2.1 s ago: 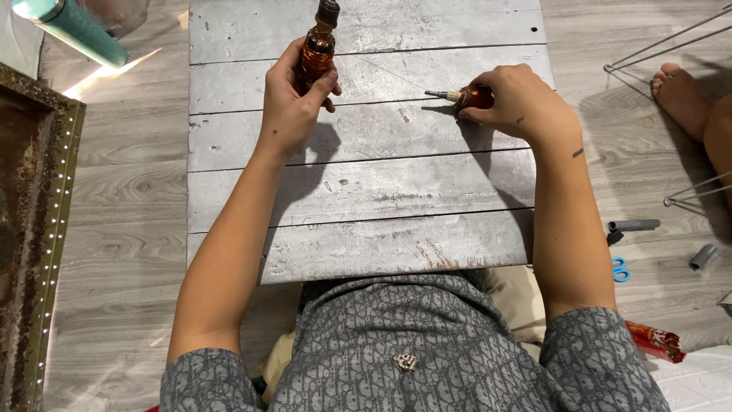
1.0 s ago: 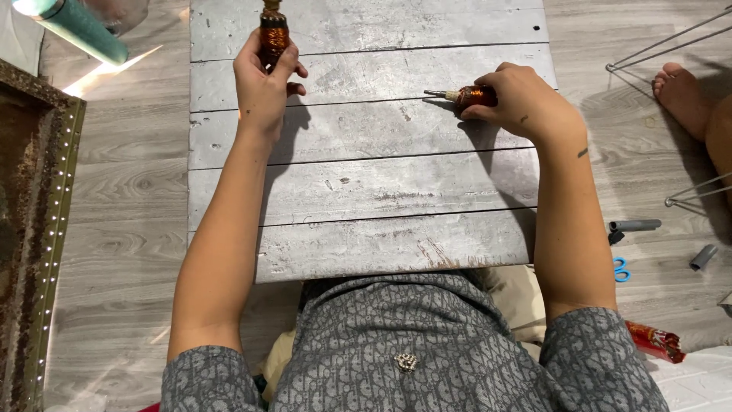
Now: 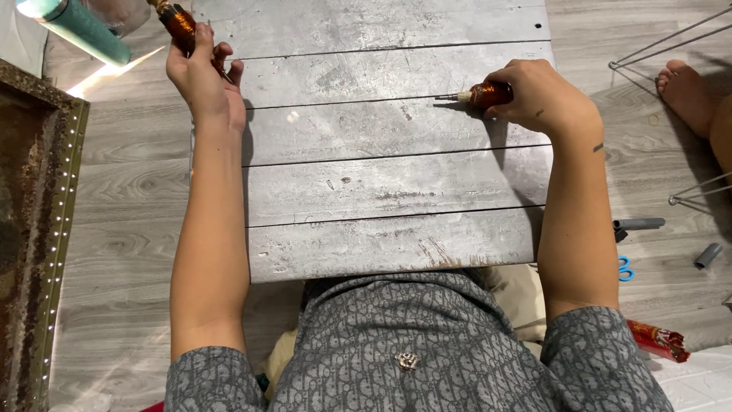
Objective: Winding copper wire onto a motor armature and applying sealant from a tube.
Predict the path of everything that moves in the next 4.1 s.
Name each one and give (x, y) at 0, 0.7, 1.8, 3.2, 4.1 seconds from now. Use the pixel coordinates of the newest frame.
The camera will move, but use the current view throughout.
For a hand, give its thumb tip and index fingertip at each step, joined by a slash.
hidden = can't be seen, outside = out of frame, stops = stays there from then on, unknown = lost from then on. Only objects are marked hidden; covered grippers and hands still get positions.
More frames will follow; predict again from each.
copper-wound motor armature with brown commutator: (182, 27) (342, 77) (400, 134) (366, 93) (358, 95)
left hand: (201, 28)/(199, 22) (354, 105)/(360, 67) (377, 119)/(398, 80) (356, 97)/(355, 37) (345, 106)/(348, 41)
right hand: (493, 114)/(490, 89) (382, 105)/(384, 40) (426, 85)/(422, 86) (389, 148)/(389, 148) (388, 151)/(383, 149)

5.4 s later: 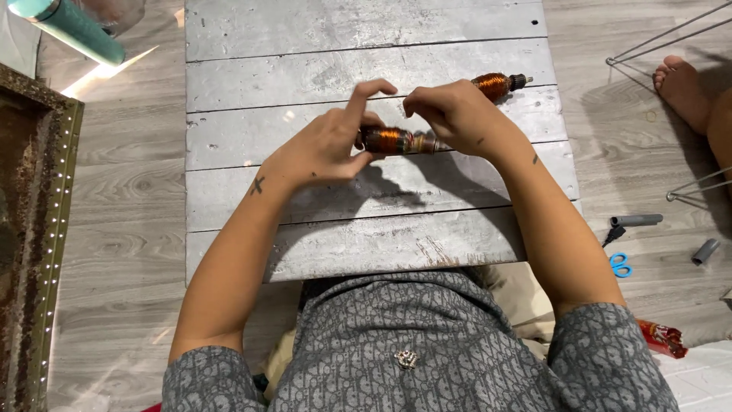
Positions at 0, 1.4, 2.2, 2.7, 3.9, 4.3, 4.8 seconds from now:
copper-wound motor armature with brown commutator: (387, 140) (379, 123) (376, 127) (377, 115) (267, 34) (210, 33) (106, 32)
copper-wound motor armature with white sleeve: (491, 87) (491, 87) (491, 87) (491, 87) (456, 94) (464, 87) (472, 84)
left hand: (362, 153)/(390, 87) (355, 133)/(379, 71) (360, 137)/(377, 65) (370, 135)/(382, 58) (290, 44)/(283, 29) (235, 31)/(229, 23) (129, 22)/(127, 28)
right hand: (418, 113)/(411, 112) (394, 116)/(398, 119) (397, 132)/(395, 133) (414, 123)/(409, 122) (458, 111)/(443, 82) (465, 109)/(454, 76) (473, 106)/(466, 84)

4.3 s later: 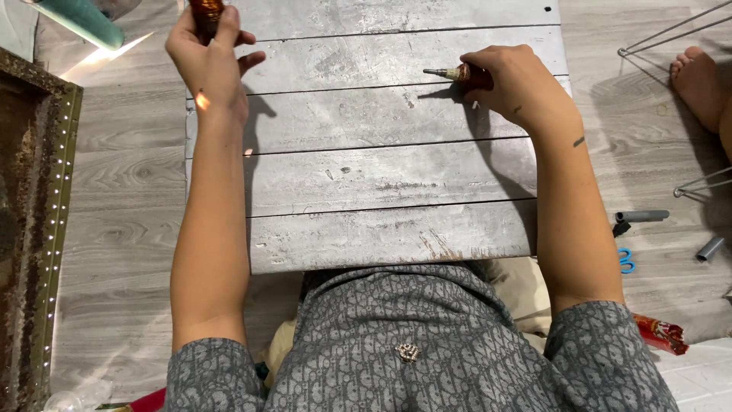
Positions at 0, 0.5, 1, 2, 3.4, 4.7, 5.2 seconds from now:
copper-wound motor armature with brown commutator: (206, 11) (95, 9) (76, 15) (324, 56) (364, 79) (396, 128) (370, 86)
left hand: (233, 11)/(227, 1) outside/(117, 5) (99, 5)/(106, 6) (336, 87)/(338, 51) (342, 100)/(360, 42) (359, 123)/(396, 87) (347, 88)/(362, 52)
right hand: (475, 99)/(464, 63) (483, 96)/(477, 72) (485, 98)/(480, 82) (377, 112)/(394, 39) (386, 136)/(386, 136) (410, 89)/(403, 90) (393, 126)/(382, 116)

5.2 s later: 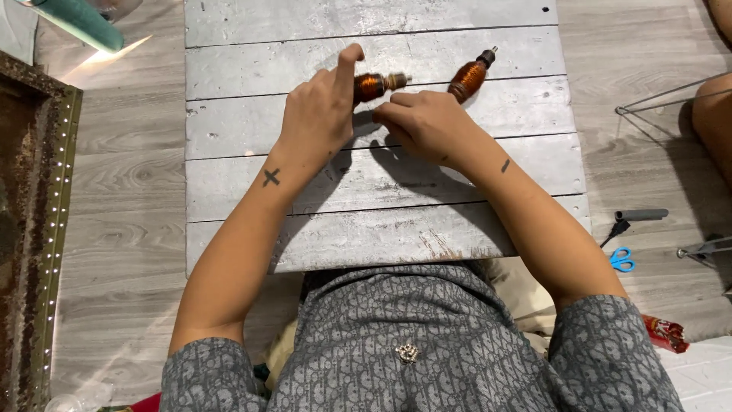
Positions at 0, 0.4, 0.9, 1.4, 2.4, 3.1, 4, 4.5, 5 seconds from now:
copper-wound motor armature with brown commutator: (366, 87) (385, 118) (385, 117) (364, 90) (263, 21) (201, 18) (164, 18) (137, 22) (130, 25)
copper-wound motor armature with white sleeve: (468, 79) (468, 79) (468, 79) (453, 85) (462, 75) (482, 68) (480, 70) (482, 69) (486, 75)
left hand: (343, 89)/(357, 53) (357, 109)/(383, 76) (360, 129)/(394, 98) (366, 112)/(381, 76) (287, 28)/(277, 6) (226, 15)/(221, 8) (187, 14)/(182, 8) (157, 13)/(154, 6) (149, 24)/(147, 15)
right hand: (388, 126)/(378, 116) (406, 104)/(396, 103) (413, 105)/(401, 101) (453, 100)/(433, 73) (458, 99)/(456, 69) (486, 86)/(484, 71) (480, 91)/(483, 73) (481, 90)/(483, 73) (494, 91)/(478, 74)

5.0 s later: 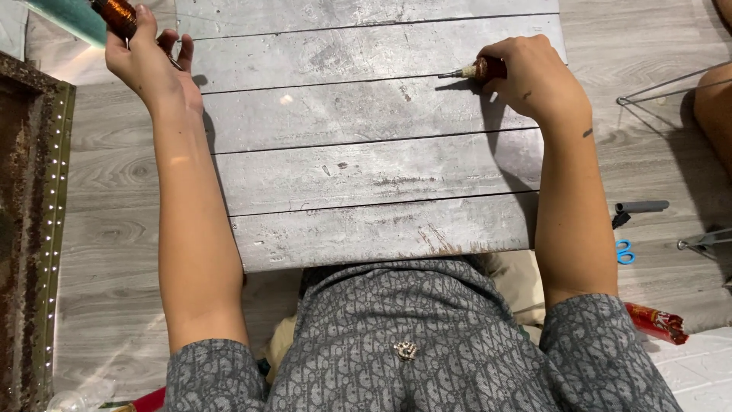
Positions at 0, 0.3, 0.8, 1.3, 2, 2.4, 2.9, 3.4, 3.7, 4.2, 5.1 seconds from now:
copper-wound motor armature with brown commutator: (119, 16) (121, 19) (112, 20) (117, 23) (160, 5) (318, 32) (349, 69) (403, 127) (354, 63) (398, 123) (376, 84)
copper-wound motor armature with white sleeve: (491, 69) (495, 63) (494, 59) (496, 56) (486, 63) (508, 65) stops
left hand: (139, 14)/(136, 5) (143, 18)/(138, 9) (134, 18)/(129, 7) (137, 22)/(137, 15) (183, 12)/outside (330, 63)/(336, 20) (333, 89)/(334, 29) (395, 110)/(413, 73) (337, 70)/(336, 11) (379, 107)/(383, 99) (354, 90)/(366, 49)
right hand: (499, 84)/(482, 67) (497, 85)/(489, 63) (494, 80)/(495, 69) (494, 76)/(495, 64) (479, 91)/(495, 35) (357, 120)/(362, 40) (368, 119)/(370, 120) (418, 75)/(418, 78) (377, 125)/(381, 125) (421, 77)/(419, 80) (397, 112)/(391, 107)

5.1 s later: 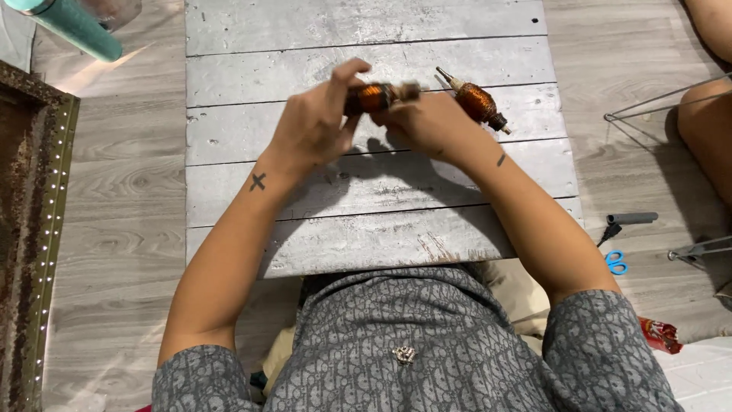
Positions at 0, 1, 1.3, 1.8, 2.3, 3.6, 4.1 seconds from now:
copper-wound motor armature with brown commutator: (369, 97) (357, 86) (348, 80) (354, 91) (376, 115) (375, 112) (326, 69)
copper-wound motor armature with white sleeve: (476, 103) (476, 103) (476, 103) (476, 103) (476, 103) (451, 113) (448, 112)
left hand: (349, 103)/(360, 65) (338, 105)/(349, 51) (337, 101)/(341, 63) (329, 102)/(339, 73) (352, 108)/(375, 62) (372, 132)/(393, 96) (343, 86)/(342, 56)
right hand: (390, 124)/(384, 120) (387, 124)/(385, 122) (386, 131)/(376, 128) (383, 127)/(378, 126) (398, 107)/(388, 108) (463, 129)/(441, 107) (458, 128)/(445, 105)

